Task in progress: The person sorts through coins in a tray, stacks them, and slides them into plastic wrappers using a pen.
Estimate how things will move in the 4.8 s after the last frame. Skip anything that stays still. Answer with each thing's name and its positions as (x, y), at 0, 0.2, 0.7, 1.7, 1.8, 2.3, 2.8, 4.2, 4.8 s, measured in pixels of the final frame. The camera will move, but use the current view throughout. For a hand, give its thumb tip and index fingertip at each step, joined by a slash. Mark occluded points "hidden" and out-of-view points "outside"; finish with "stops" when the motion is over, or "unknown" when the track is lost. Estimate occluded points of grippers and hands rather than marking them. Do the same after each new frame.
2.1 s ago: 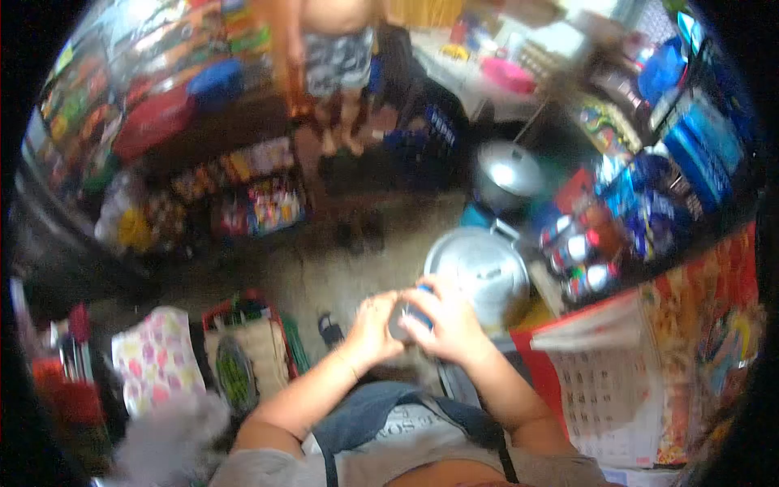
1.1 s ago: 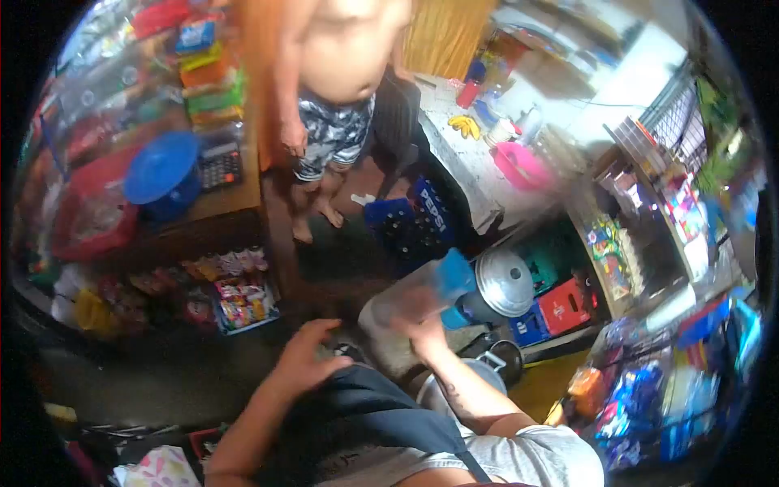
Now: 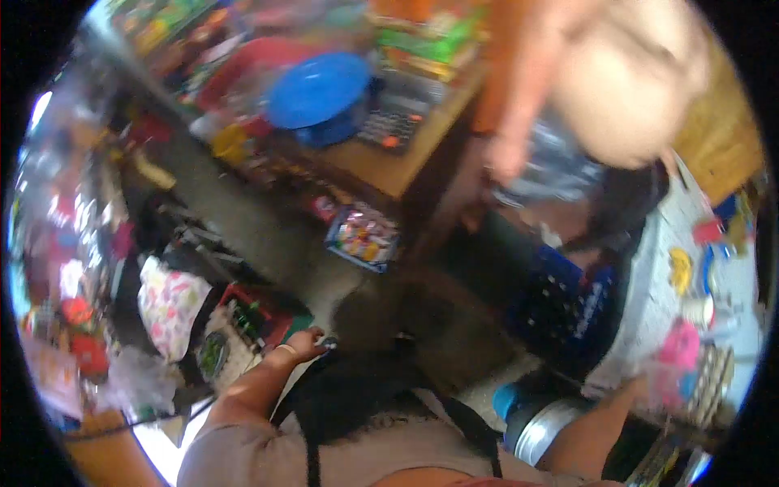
left hand: (328, 351)/(321, 334) (311, 345)/(304, 331) (265, 330)/(262, 322) (197, 195)/(197, 186) (189, 168)/(187, 159) (204, 77)/(209, 71) (257, 93)/(265, 86) (286, 91)/(295, 82) (251, 79)/(254, 81)
right hand: (634, 375)/(640, 380) (605, 378)/(608, 381) (342, 314)/(352, 313) (137, 110)/(128, 115) (164, 77)/(162, 77) (236, 93)/(248, 88) (254, 104)/(262, 101) (303, 80)/(309, 80) (302, 88)/(311, 88)

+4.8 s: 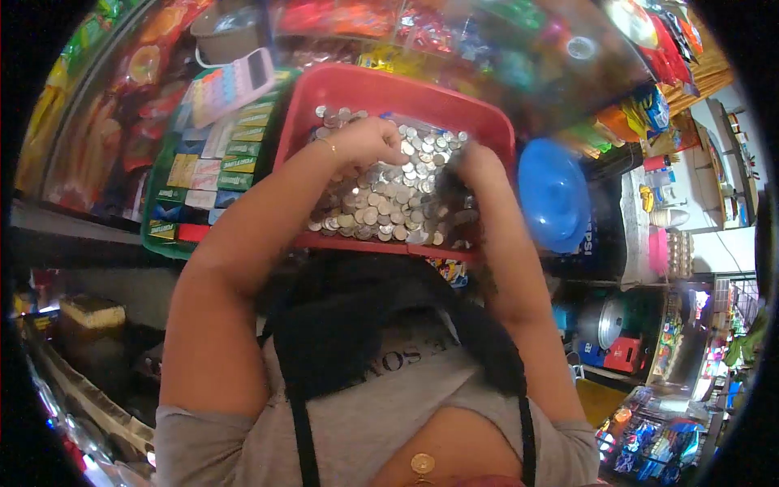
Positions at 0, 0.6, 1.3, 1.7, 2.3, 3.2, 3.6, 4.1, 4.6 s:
left hand: (399, 162)/(389, 160) (374, 211)/(385, 199) (396, 134)/(388, 132) (386, 98)/(387, 107) (394, 112)/(390, 112) (380, 104)/(380, 100) (373, 186)/(371, 162) (388, 158)/(372, 148) (391, 122)/(389, 125)
right hand: (463, 163)/(467, 159) (488, 135)/(487, 132) (479, 160)/(478, 159) (436, 149)/(437, 153) (449, 140)/(451, 144) (454, 134)/(456, 138) (417, 158)/(426, 150) (430, 163)/(425, 150) (427, 164)/(428, 153)

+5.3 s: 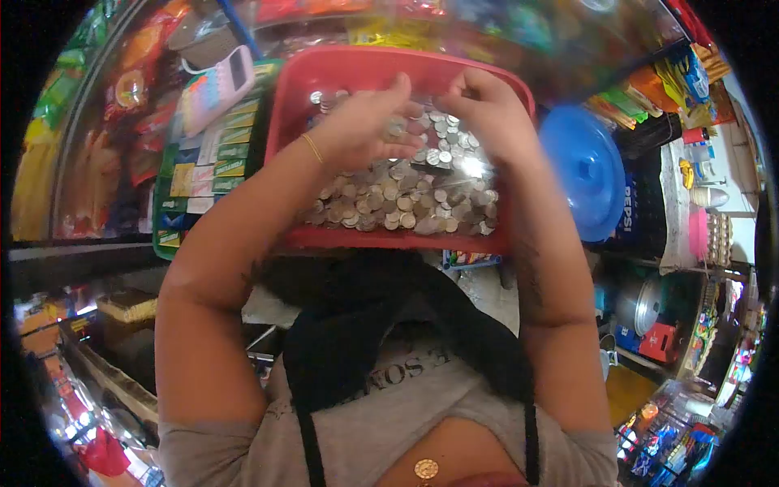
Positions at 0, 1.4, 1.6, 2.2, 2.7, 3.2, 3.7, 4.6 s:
small stack of silver coins: (396, 128) hidden hidden hidden hidden hidden hidden (445, 153)
left hand: (404, 80)/(420, 107) outside (221, 14)/(225, 4) (227, 21)/(223, 1) outside (297, 85)/(318, 61) (365, 182)/(370, 160) (435, 144)/(436, 147)
right hand: (441, 104)/(450, 104) (472, 205)/(476, 200) (475, 202)/(479, 198) (475, 201)/(480, 196) (480, 197)/(485, 197) (472, 199)/(478, 197) (475, 210)/(479, 207) (438, 169)/(450, 145)

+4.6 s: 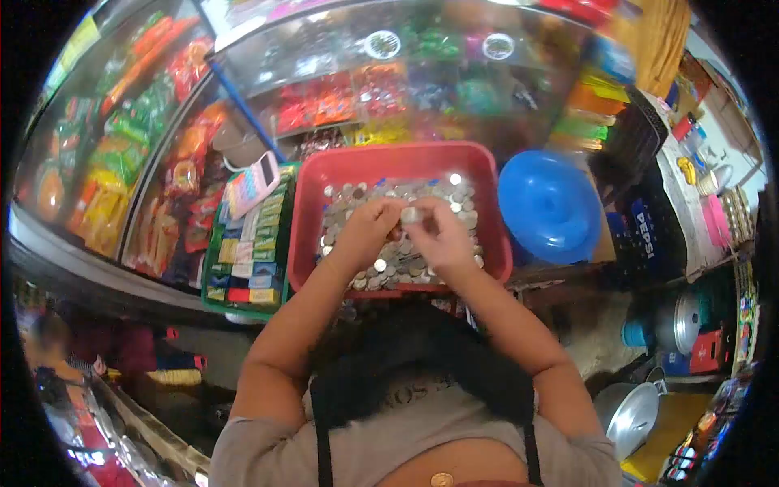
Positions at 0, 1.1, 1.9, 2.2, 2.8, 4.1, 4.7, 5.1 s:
small stack of silver coins: (411, 215) (409, 224) (415, 227) (410, 236) (412, 219) (418, 218) (424, 224) (452, 206)
left hand: (401, 210)/(408, 213) (403, 219)/(408, 220) (411, 217)/(410, 229) (408, 222)/(410, 240) (421, 233)/(417, 202) (407, 226)/(417, 206) (403, 222)/(408, 215) (399, 191)/(403, 187)
right hand: (408, 228)/(413, 208) (408, 233)/(413, 216) (401, 243)/(411, 226) (400, 253)/(412, 238) (420, 218)/(409, 217) (420, 226)/(419, 211) (427, 219)/(427, 209) (462, 206)/(456, 197)

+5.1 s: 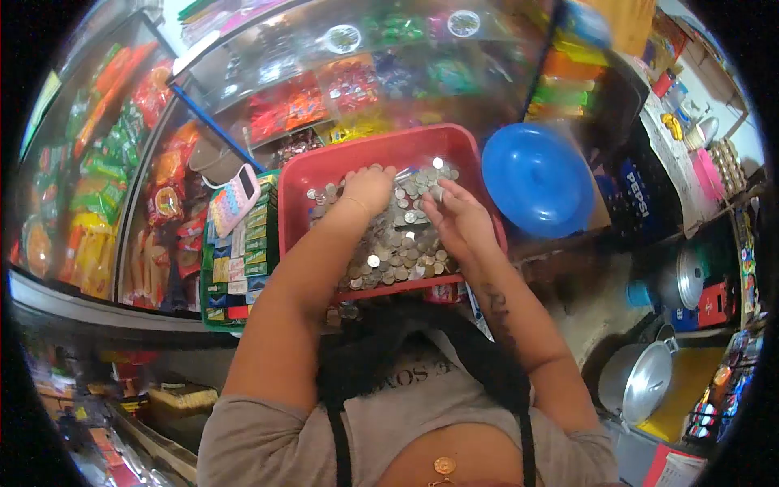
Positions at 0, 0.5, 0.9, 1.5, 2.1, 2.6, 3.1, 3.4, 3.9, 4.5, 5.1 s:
small stack of silver coins: (437, 192) (432, 188) (425, 197) (434, 195) (424, 204) (407, 215) (408, 212) (409, 208) (416, 205) (409, 209) (406, 220)
clear ballpoint pen with blue cap: hidden (408, 203) (411, 222) (423, 215) (400, 195) (401, 217) (401, 236) (399, 198) (402, 219) (397, 214) (394, 217)
left hand: (382, 183)/(385, 179) (394, 230)/(403, 205) (399, 249)/(412, 213) (410, 244)/(419, 206) (401, 216)/(399, 191) (408, 223)/(409, 210) (400, 216)/(407, 211) (407, 216)/(410, 210) (413, 228)/(411, 216) (400, 232)/(409, 213) (402, 230)/(405, 214)
right hand: (447, 191)/(440, 182) (441, 187)/(435, 174) (434, 195)/(421, 185) (443, 192)/(433, 182) (428, 207)/(425, 192) (414, 212)/(419, 217) (396, 213)/(403, 238) (400, 211)/(412, 239) (412, 210)/(411, 237) (402, 224)/(405, 225) (399, 228)/(395, 216)

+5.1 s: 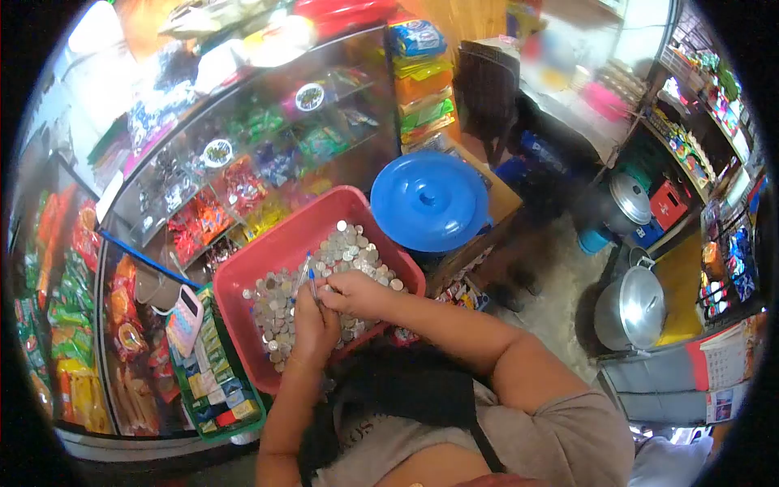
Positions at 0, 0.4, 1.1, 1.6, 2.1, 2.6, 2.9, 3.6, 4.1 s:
small stack of silver coins: (324, 289) (323, 286) (320, 286) (316, 280) (322, 283) (322, 269) (323, 272) (329, 277) (318, 295)
clear ballpoint pen with blue cap: (314, 290) (314, 286) (304, 281) (303, 273) (312, 274) (303, 288) (310, 296) stops
left hand: (326, 298)/(323, 283) (324, 297)/(319, 280) (316, 296)/(321, 283) (317, 290)/(320, 279) (321, 289)/(321, 275) (305, 313)/(298, 284) (308, 325)/(304, 292) (312, 323)/(308, 288) (310, 307)/(304, 290)
right hand: (319, 298)/(315, 288) (317, 292)/(326, 298) (317, 288)/(323, 290) (318, 289)/(321, 289) (323, 270)/(325, 292) (325, 279)/(316, 262) (323, 283)/(313, 266) (325, 287)/(318, 279) (324, 298)/(313, 286)

